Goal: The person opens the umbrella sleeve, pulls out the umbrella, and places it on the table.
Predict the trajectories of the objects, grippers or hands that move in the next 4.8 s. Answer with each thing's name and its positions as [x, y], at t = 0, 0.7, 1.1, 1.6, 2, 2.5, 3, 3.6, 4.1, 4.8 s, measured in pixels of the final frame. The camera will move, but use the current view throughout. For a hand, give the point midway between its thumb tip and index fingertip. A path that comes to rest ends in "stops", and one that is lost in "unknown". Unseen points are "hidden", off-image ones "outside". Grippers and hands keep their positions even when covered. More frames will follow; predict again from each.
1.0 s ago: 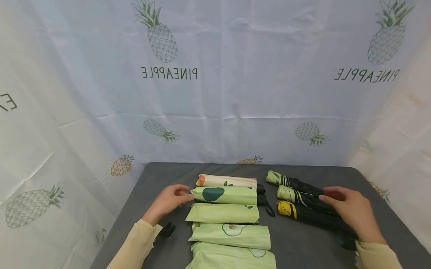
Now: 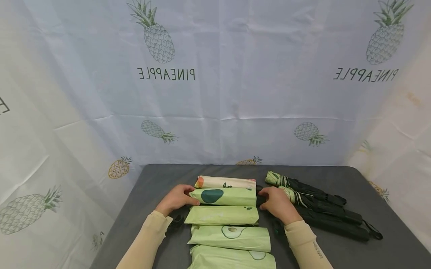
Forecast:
green sleeve with dark avocado print: [224, 197] [221, 187] [221, 182] [221, 181] [221, 181] [222, 181] [222, 181] stops
black and red folded umbrella: [260, 200] [261, 190] [262, 183] [265, 181] stops
left hand: [196, 199] [192, 193] [194, 184] stops
right hand: [261, 204] [260, 193] [261, 184] [263, 179] [265, 178] [269, 175] [275, 174] [283, 173] [289, 174] [295, 173]

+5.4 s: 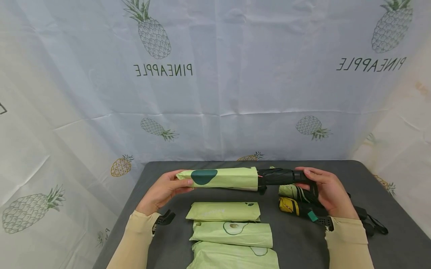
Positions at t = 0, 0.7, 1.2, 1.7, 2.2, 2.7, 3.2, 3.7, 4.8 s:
green sleeve with dark avocado print: [218, 178] [216, 177] [216, 181] [219, 187] [221, 193] [225, 195] [221, 197] stops
black and red folded umbrella: [266, 177] [272, 176] [292, 195] [308, 211] [324, 226] [324, 231] [333, 234] [344, 239] [344, 239]
plain black folded umbrella: [262, 190] [262, 190] [262, 190] [262, 190] [262, 190] [262, 190] [262, 190] [262, 190] [256, 179]
left hand: [192, 179] [190, 180] [191, 180] [194, 185] [198, 191] [202, 194] [197, 193] [190, 177] [198, 180]

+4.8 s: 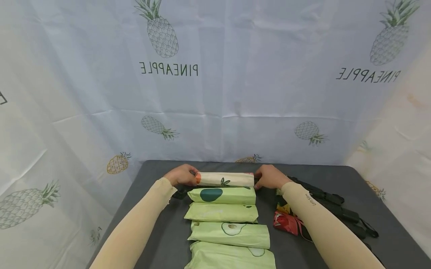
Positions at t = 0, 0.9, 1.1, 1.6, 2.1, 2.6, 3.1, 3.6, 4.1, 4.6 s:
plain black folded umbrella: [257, 181] [267, 184] [269, 186] [270, 187] stops
right hand: [255, 184] [263, 184] [265, 186] [267, 187] [270, 184] [270, 186] [271, 186] [272, 186] stops

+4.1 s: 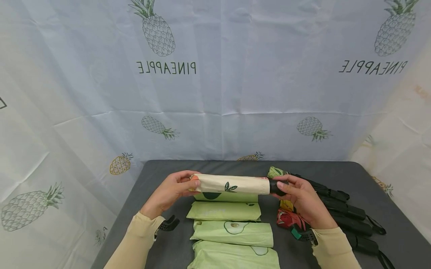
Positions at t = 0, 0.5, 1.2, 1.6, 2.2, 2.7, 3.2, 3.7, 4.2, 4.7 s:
cream sleeve with peach print: [230, 185] [229, 184] [227, 184] [226, 183] [224, 183] [224, 183] [222, 182] [221, 182] stops
left hand: [199, 180] [199, 179] [197, 179] [196, 179] [195, 178] [194, 178] [193, 177] stops
right hand: [276, 183] [276, 182] [280, 181] [282, 181] [285, 180] [289, 180] [293, 179] [297, 178] [301, 178] [304, 178]

